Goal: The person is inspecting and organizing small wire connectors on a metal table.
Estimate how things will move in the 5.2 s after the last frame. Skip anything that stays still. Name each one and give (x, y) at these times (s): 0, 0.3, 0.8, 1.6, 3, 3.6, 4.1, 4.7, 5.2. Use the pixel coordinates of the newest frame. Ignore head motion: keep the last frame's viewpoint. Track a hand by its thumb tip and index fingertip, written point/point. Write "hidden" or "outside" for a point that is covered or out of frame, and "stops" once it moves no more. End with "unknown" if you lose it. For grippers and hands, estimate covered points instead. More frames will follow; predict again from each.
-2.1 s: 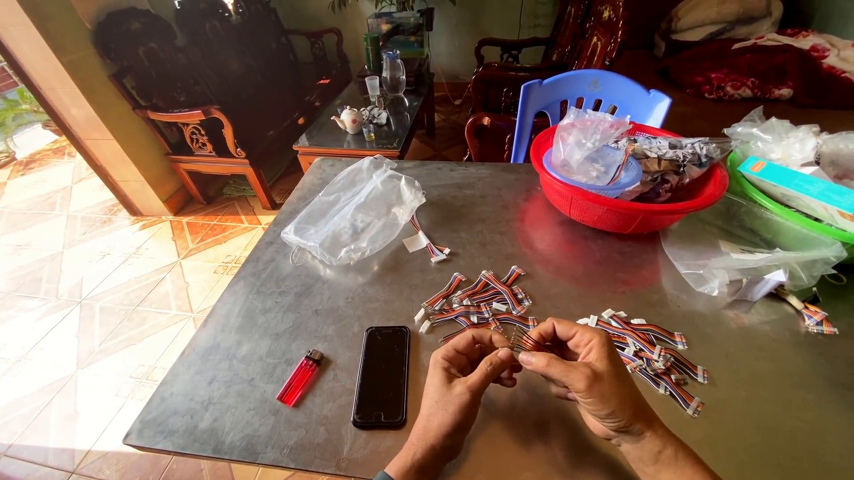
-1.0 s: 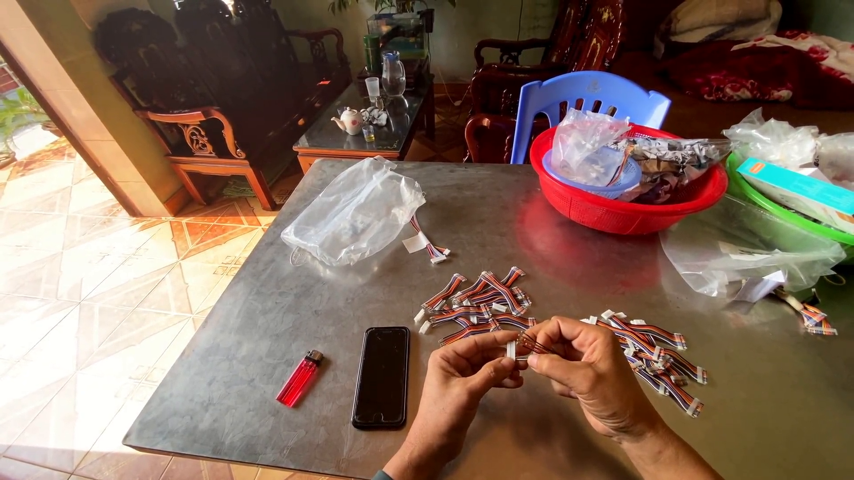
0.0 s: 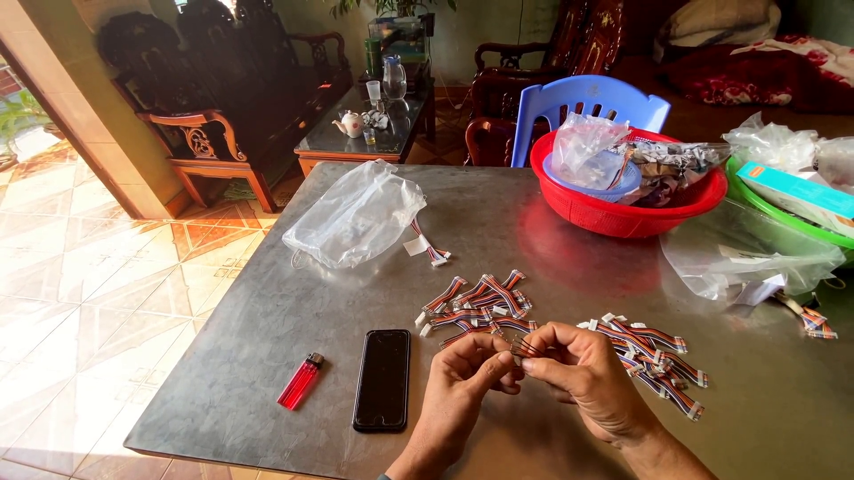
left hand: (513, 355)/(512, 362) (513, 353)/(515, 362) (512, 362)/(515, 344) (512, 361)/(516, 341) (515, 363)/(519, 344) (514, 364)/(519, 342) (512, 364)/(518, 346) (507, 364)/(512, 345) (514, 357)/(511, 345)
right hand: (525, 363)/(529, 364) (525, 362)/(529, 362) (534, 362)/(549, 367) (528, 361)/(541, 369) (535, 364)/(552, 367) (531, 361)/(550, 368) (528, 364)/(539, 369) stops

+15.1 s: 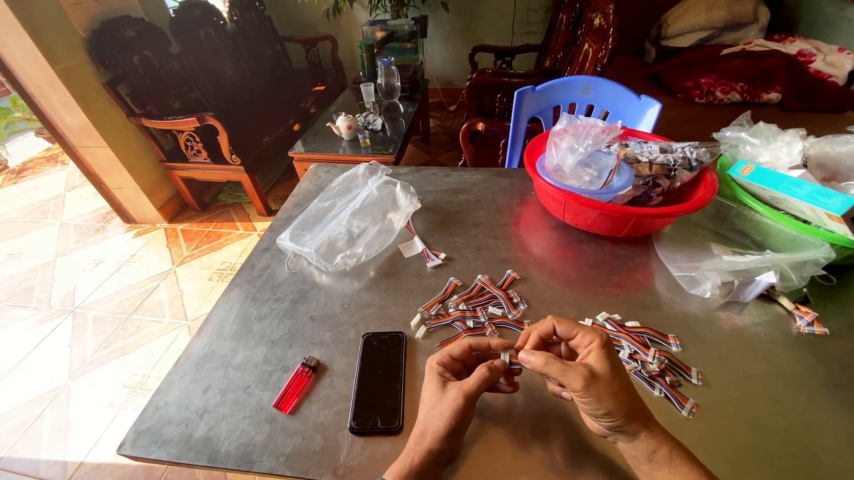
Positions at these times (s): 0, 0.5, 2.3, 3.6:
multicolored ribbon cable with white connectors: (514, 360) (516, 358) (528, 353) (589, 350)
left hand: (505, 363)/(511, 349) (506, 358)/(515, 350) (504, 354)/(506, 336) (508, 388)/(518, 377)

